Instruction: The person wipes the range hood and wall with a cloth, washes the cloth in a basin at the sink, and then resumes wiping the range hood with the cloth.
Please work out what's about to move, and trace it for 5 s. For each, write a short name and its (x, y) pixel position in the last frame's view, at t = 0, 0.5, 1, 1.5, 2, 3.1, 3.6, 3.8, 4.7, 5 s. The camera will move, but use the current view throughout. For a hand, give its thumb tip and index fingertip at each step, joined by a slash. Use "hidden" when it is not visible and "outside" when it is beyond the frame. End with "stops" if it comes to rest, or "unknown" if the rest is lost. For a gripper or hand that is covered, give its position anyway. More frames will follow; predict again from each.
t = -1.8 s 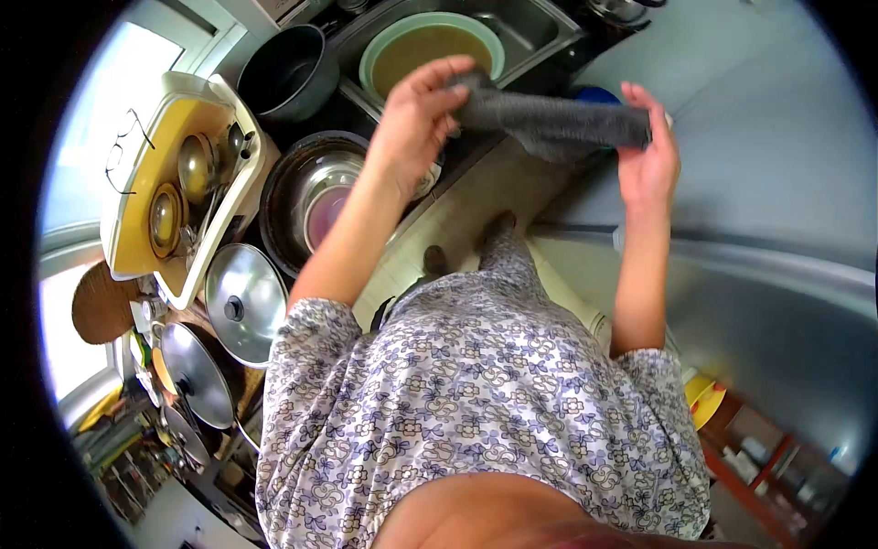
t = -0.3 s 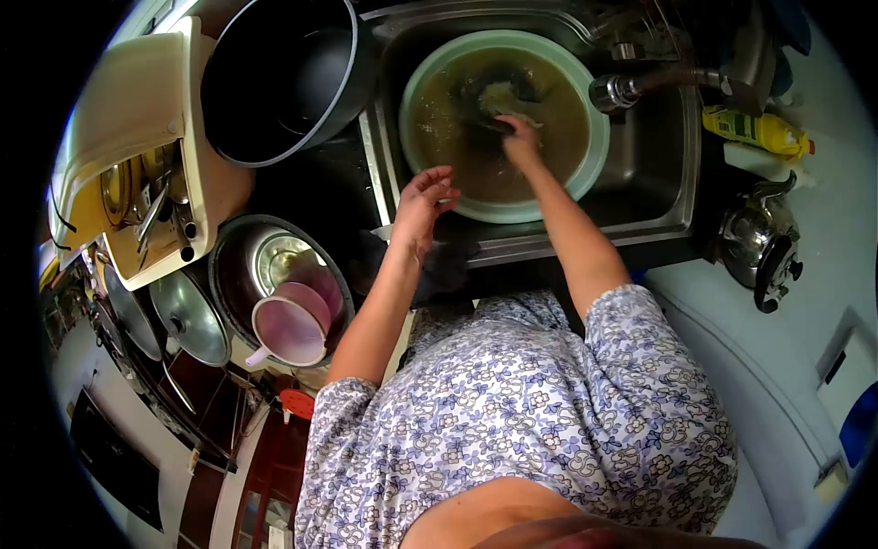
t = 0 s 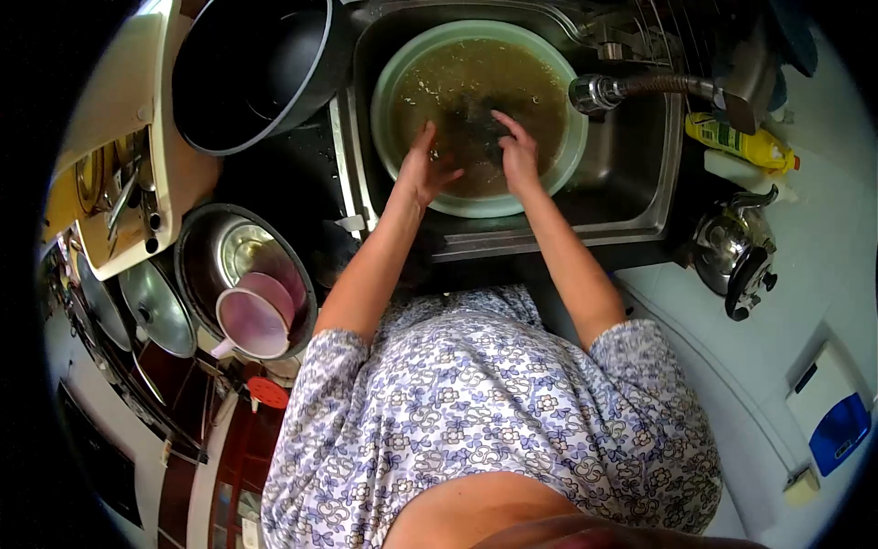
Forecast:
dark grey cloth: (472, 126) (475, 116) (476, 122) (473, 132) (469, 116) (465, 139) (470, 152) (464, 121) (470, 141) (474, 122)
left hand: (434, 124)/(434, 128) (453, 100)/(473, 100) (444, 96)/(462, 101) (457, 112)/(474, 119) (463, 108)/(481, 117) (454, 125)/(464, 119) (452, 116)/(471, 119) (426, 121)/(435, 127) (451, 114)/(466, 116) (437, 130)/(438, 133)
right hand: (504, 142)/(497, 115) (483, 100)/(492, 100) (500, 100)/(508, 98) (462, 158)/(464, 138) (466, 129)/(475, 134) (453, 142)/(465, 130) (474, 117)/(481, 117) (491, 126)/(497, 106) (471, 118)/(475, 114) (494, 138)/(499, 124)

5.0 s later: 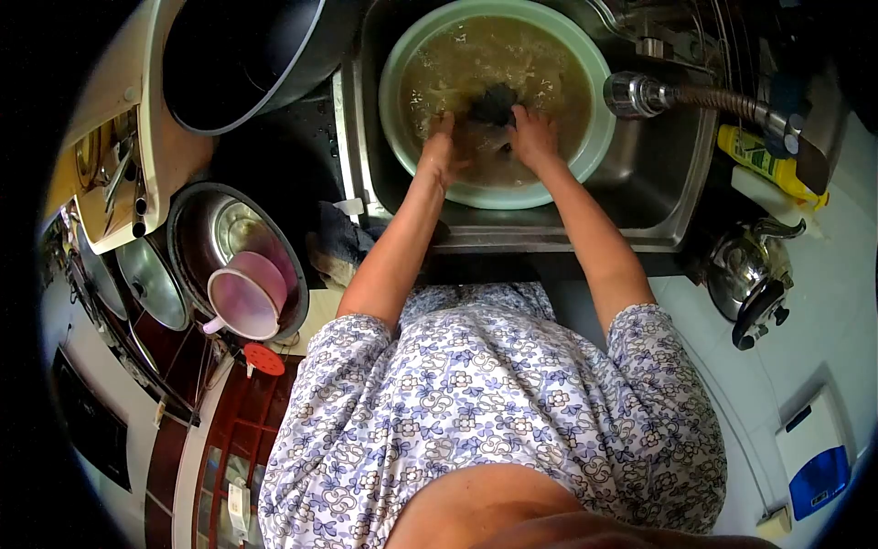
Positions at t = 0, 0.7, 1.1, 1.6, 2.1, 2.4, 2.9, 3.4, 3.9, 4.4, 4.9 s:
dark grey cloth: (492, 106) (475, 119) (492, 101) (471, 133) (497, 103) (500, 108) (506, 118) (514, 137) (504, 123) (493, 108) (471, 120)
left hand: (451, 111)/(453, 114) (461, 111)/(483, 113) (447, 102)/(460, 108) (464, 112)/(482, 100) (460, 93)/(461, 95) (456, 99)/(460, 108) (489, 114)/(494, 100) (515, 103)/(498, 98) (497, 129)/(499, 110) (447, 108)/(444, 98) (475, 99)/(483, 106)
right hand: (513, 124)/(519, 110) (471, 125)/(482, 122) (509, 108)/(529, 100) (448, 154)/(461, 134) (511, 90)/(516, 90) (515, 112)/(524, 103) (527, 110)/(517, 90) (528, 124)/(504, 109) (516, 106)/(519, 96) (531, 135)/(536, 108) (457, 162)/(458, 132)

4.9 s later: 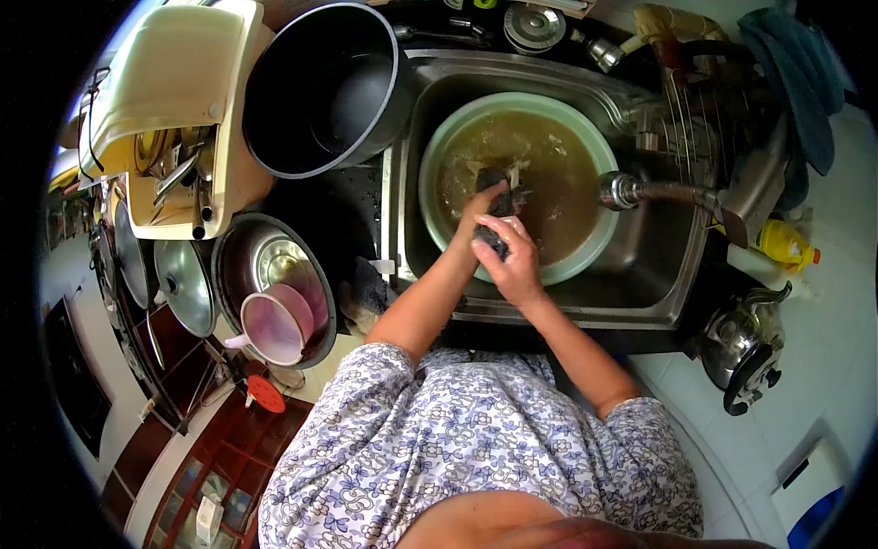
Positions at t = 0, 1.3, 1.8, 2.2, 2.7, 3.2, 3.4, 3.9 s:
dark grey cloth: (494, 206) (493, 202) (506, 185) (493, 227) (510, 215) (513, 192) (515, 222) (531, 237)
left hand: (499, 187)/(506, 193) (490, 187)/(504, 191) (484, 182)/(463, 173) (501, 189)/(503, 192) (500, 190)/(510, 191) (503, 195)/(497, 191) (506, 206)/(513, 200) (506, 201)/(536, 207)
right hand: (480, 241)/(483, 216) (475, 220)/(487, 209) (536, 206)/(547, 191) (473, 251)/(479, 235) (520, 193)/(526, 192) (513, 221)/(515, 209) (541, 218)/(530, 204) (560, 202)/(549, 200)

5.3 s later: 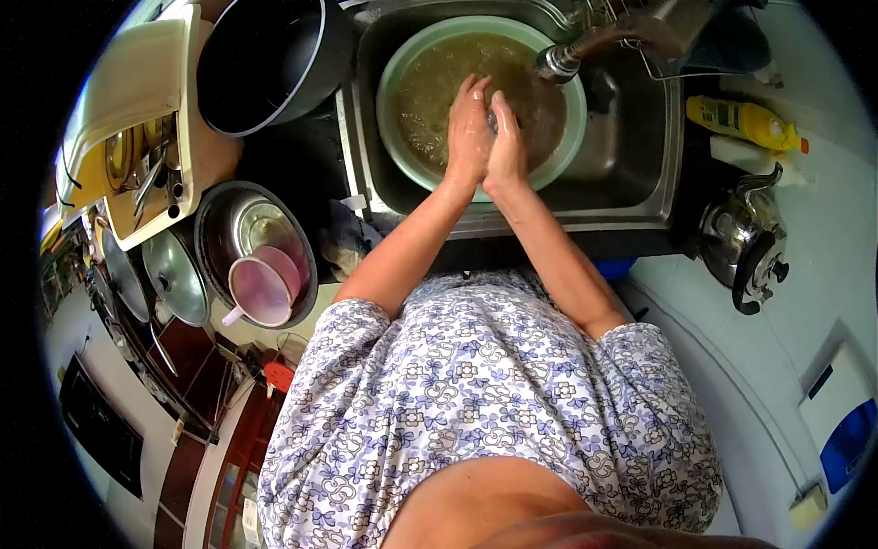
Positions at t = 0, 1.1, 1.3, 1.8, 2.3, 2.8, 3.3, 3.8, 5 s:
dark grey cloth: (491, 121) (461, 142) (491, 150) (353, 208) (508, 164) (470, 271) (393, 431) (247, 443) (174, 446)
left hand: (486, 97)/(489, 81) (441, 123)/(461, 131) (455, 171)/(448, 139) (332, 193)/(398, 172) (523, 243)/(530, 179) (461, 140)/(509, 125) (366, 298)/(370, 282) (216, 404)/(207, 390) (172, 449)/(164, 440)
right hand: (506, 98)/(484, 96) (464, 121)/(476, 106) (539, 121)/(515, 107) (557, 187)/(400, 167) (534, 153)/(507, 120) (441, 221)/(403, 187) (304, 396)/(279, 355) (235, 466)/(228, 463) (155, 432)/(162, 440)

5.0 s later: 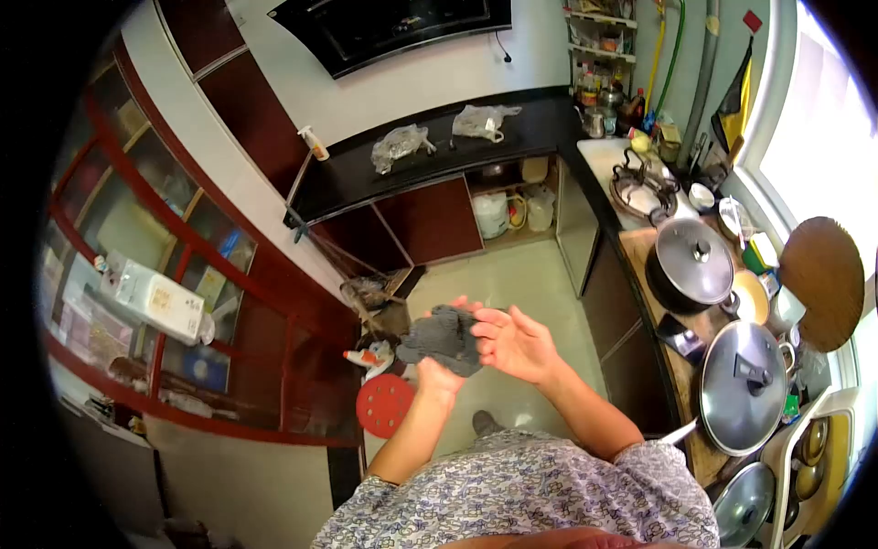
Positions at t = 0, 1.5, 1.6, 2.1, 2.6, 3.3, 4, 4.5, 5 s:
dark grey cloth: (442, 340) (442, 62) (432, 57) (440, 41) (427, 41) (470, 34) (452, 38) stops
left hand: (424, 314)/(460, 299) (369, 100)/(370, 100) (371, 85)/(371, 80) (385, 53)/(388, 40) (389, 55)/(391, 41) stops
right hand: (515, 304)/(477, 308) (440, 57)/(440, 58) (438, 48)/(434, 48) (430, 39)/(441, 40) (423, 40)/(439, 34) (461, 24)/(475, 25) (446, 29)/(463, 29) (456, 26)/(472, 26) (446, 33)/(460, 32)

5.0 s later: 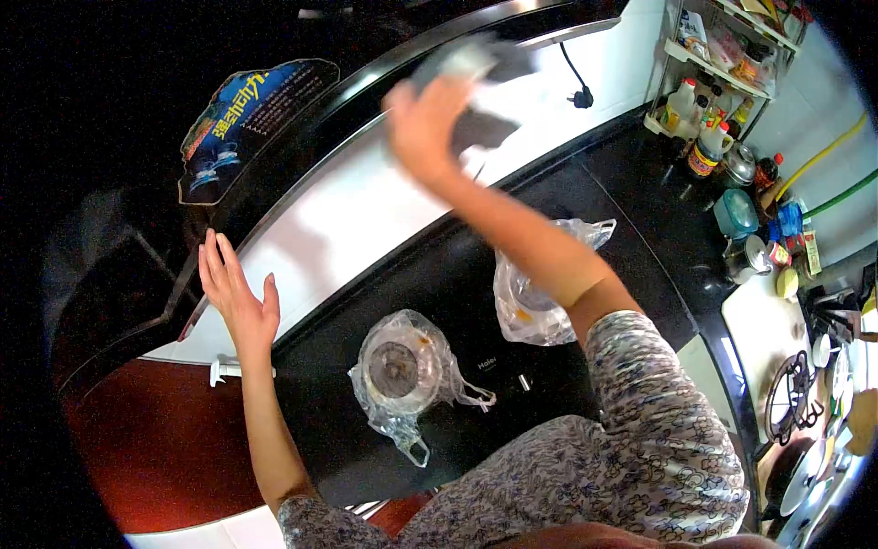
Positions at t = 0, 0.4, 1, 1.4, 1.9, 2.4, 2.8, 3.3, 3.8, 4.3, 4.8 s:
dark grey cloth: (469, 93) (527, 59) (447, 116) (446, 133) (421, 133) (426, 146) (424, 142) (400, 147) (410, 170) (355, 157) (452, 116)
left hand: (262, 272)/(223, 232) (258, 278)/(218, 235) (259, 277)/(216, 237) (251, 286)/(212, 244) (254, 282)/(213, 243) (256, 280)/(214, 241) (256, 281)/(214, 243) (300, 344)/(266, 304) (332, 422)/(313, 396) (346, 442)/(331, 420) (356, 461)/(340, 442)
right hand: (413, 83)/(465, 60) (486, 44)/(527, 34) (382, 108)/(445, 64) (411, 94)/(447, 80) (400, 105)/(417, 92) (400, 96)/(431, 81) (409, 93)/(444, 85) (384, 120)/(402, 103) (392, 92)/(424, 84) (321, 138)/(339, 113) (422, 127)/(399, 116)

